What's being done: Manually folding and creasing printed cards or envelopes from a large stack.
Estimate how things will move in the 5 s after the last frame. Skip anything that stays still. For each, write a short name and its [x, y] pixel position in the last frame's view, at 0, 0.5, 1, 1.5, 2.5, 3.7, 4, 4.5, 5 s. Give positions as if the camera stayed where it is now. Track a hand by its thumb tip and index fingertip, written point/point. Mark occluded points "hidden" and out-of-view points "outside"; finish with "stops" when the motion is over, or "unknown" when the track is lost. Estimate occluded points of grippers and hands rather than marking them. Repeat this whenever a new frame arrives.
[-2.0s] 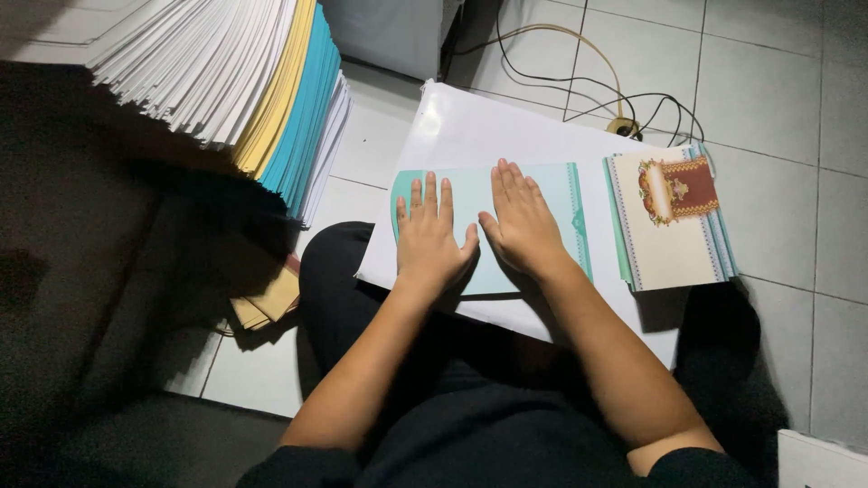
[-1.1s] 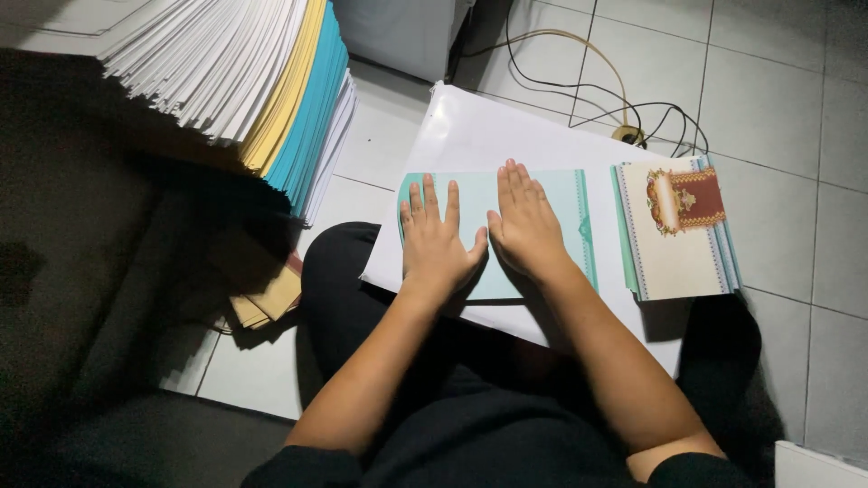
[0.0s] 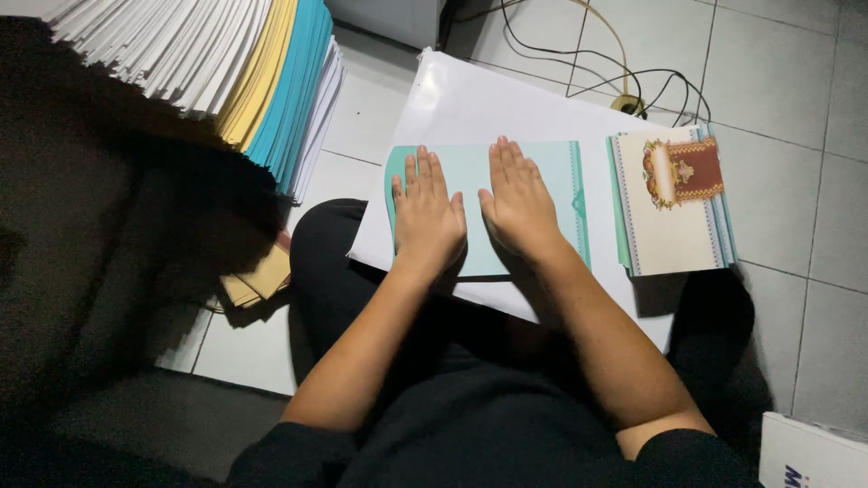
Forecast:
cream and mint invitation card: [667, 201] [667, 201] [667, 201] [667, 201] [667, 201] [664, 195] [531, 192] [486, 203] [499, 222]
left hand: [460, 195]/[433, 158] [440, 187]/[419, 159] [436, 182]/[422, 162] [444, 183]/[443, 146] [461, 181]/[442, 151] [451, 182]/[451, 174] [478, 198]/[498, 189] [477, 244]/[443, 186] [470, 244]/[483, 210]
right hand: [481, 193]/[495, 150] [513, 202]/[547, 165] [492, 251]/[494, 211] [480, 249]/[486, 199] [488, 211]/[488, 170] [678, 202]/[676, 214] [585, 217]/[572, 218] [510, 223]/[506, 226] [527, 237]/[504, 213]

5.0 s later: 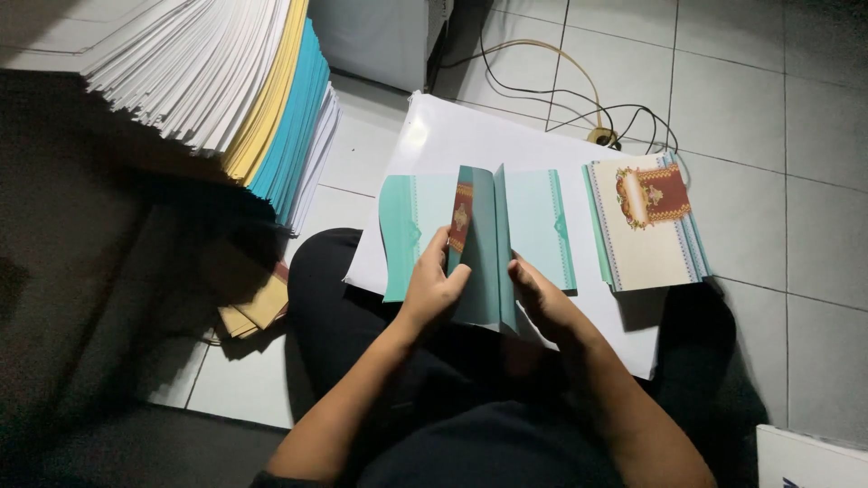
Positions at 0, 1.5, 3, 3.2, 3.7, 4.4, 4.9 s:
cream and mint invitation card: [488, 247] [479, 236] stops
left hand: [462, 267]/[473, 235] [416, 239]/[401, 236] [444, 307]/[435, 232] [445, 309]/[436, 233] [469, 252]/[428, 218] [461, 224]/[420, 188] [460, 219]/[416, 184]
right hand: [515, 260]/[494, 239] [483, 307]/[487, 232] [482, 302]/[484, 230] [480, 303]/[485, 230] [485, 273]/[488, 227] [476, 232]/[485, 191] [471, 209]/[479, 170]

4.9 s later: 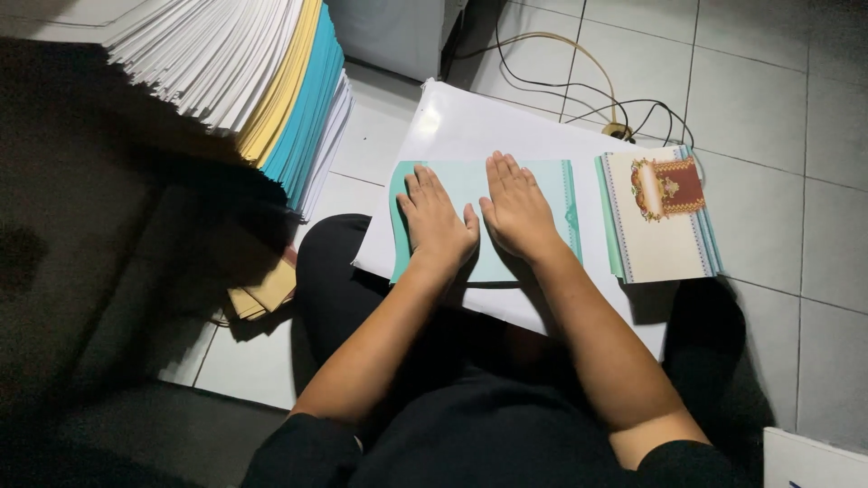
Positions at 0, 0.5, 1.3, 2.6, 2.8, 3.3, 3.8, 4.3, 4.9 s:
stack of unfolded mint-green cards: [484, 224] [484, 224] [484, 224] [474, 226] [512, 216] [516, 223] [492, 224] stops
cream and mint invitation card: [484, 221] [484, 221] [484, 221] [474, 226] [512, 216] [516, 223] [492, 224] stops
left hand: [470, 209]/[428, 174] [471, 201]/[428, 166] [455, 218]/[432, 177] [390, 200]/[379, 175] [413, 201]/[406, 190] [421, 214]/[430, 201] [424, 209]/[415, 181] [482, 239]/[452, 194] [479, 229]/[445, 183]
right hand: [481, 199]/[490, 161] [485, 231]/[492, 191] [479, 186]/[491, 151] [555, 224]/[568, 201] [613, 223]/[602, 202] [598, 233]/[595, 228] [552, 221]/[566, 213] [541, 231]/[565, 201] [491, 225]/[491, 189]

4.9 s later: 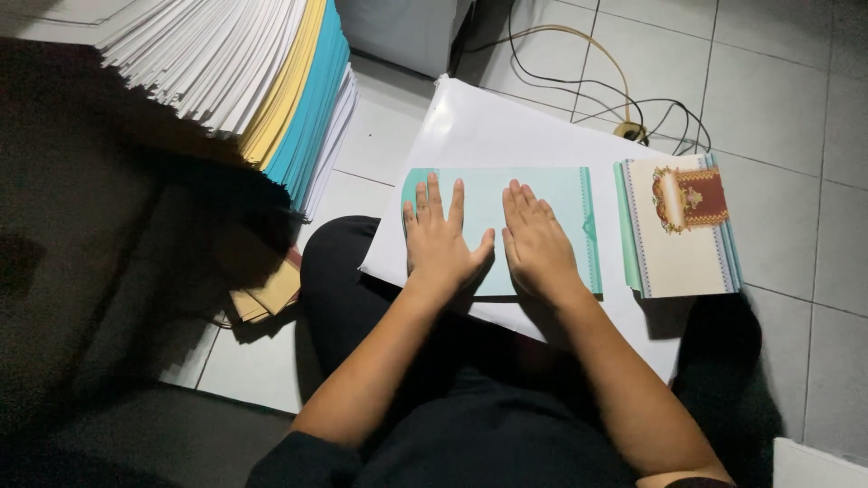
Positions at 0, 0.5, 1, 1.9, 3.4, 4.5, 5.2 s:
cream and mint invitation card: [679, 225] [679, 225] [679, 225] [632, 221] [514, 228] [515, 229] [502, 229]
left hand: [493, 233]/[457, 184] [484, 215]/[440, 171] [467, 211]/[445, 182] [507, 233]/[508, 219] [451, 228]/[443, 231] [459, 235]/[427, 207] [417, 245]/[394, 202]
right hand: [505, 229]/[506, 192] [489, 208]/[497, 169] [617, 218]/[645, 214] [690, 231]/[680, 229] [512, 300]/[511, 228] stops

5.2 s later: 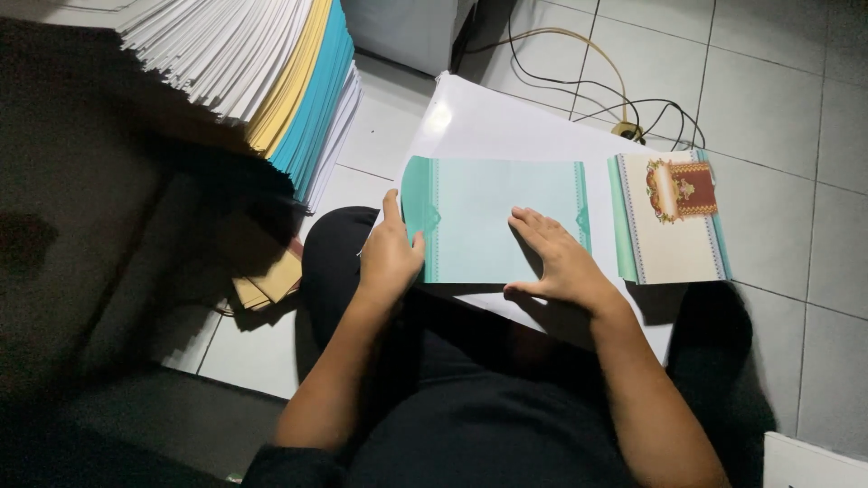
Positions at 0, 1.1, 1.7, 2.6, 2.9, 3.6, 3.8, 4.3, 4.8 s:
left hand: [413, 236]/[391, 194] [467, 204]/[467, 164] [485, 203]/[464, 161] [488, 203]/[463, 164] [487, 208]/[464, 165] [469, 202]/[444, 169] [468, 186]/[442, 156] stops
right hand: [509, 292]/[509, 218] [481, 227]/[483, 195] [530, 214]/[579, 190] [499, 252]/[509, 210] [494, 216]/[507, 175] [489, 202]/[502, 164] [490, 203]/[504, 165] [489, 223]/[506, 183] [511, 225]/[524, 184]

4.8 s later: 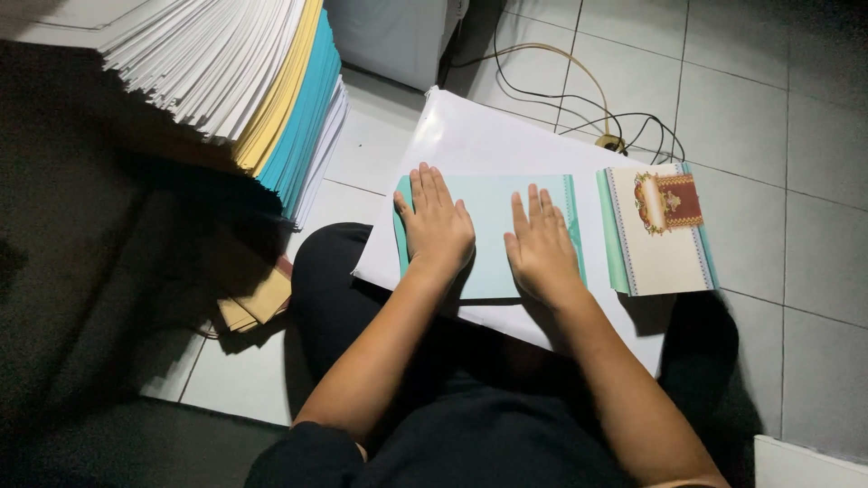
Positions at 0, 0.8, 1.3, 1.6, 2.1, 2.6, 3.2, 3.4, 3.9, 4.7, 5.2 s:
cream and mint invitation card: [659, 229] [659, 229] [659, 229] [659, 229] [659, 227] [559, 241] [518, 248] [525, 231] [509, 233] stops
left hand: [460, 202]/[435, 173] [463, 208]/[437, 175] [458, 209]/[434, 176] [451, 212]/[454, 192] [455, 214]/[459, 200] [501, 242]/[524, 236] [489, 251]/[497, 254] [484, 232]/[491, 238] [439, 231]/[435, 240] stops
right hand: [506, 237]/[518, 197] [501, 243]/[505, 203] [491, 262]/[501, 220] [602, 230]/[621, 223] [638, 231]/[641, 244] [605, 236]/[598, 242] [560, 261]/[515, 258] [533, 260]/[553, 240] [548, 274]/[584, 224] [507, 261]/[514, 220] [503, 237]/[503, 200]

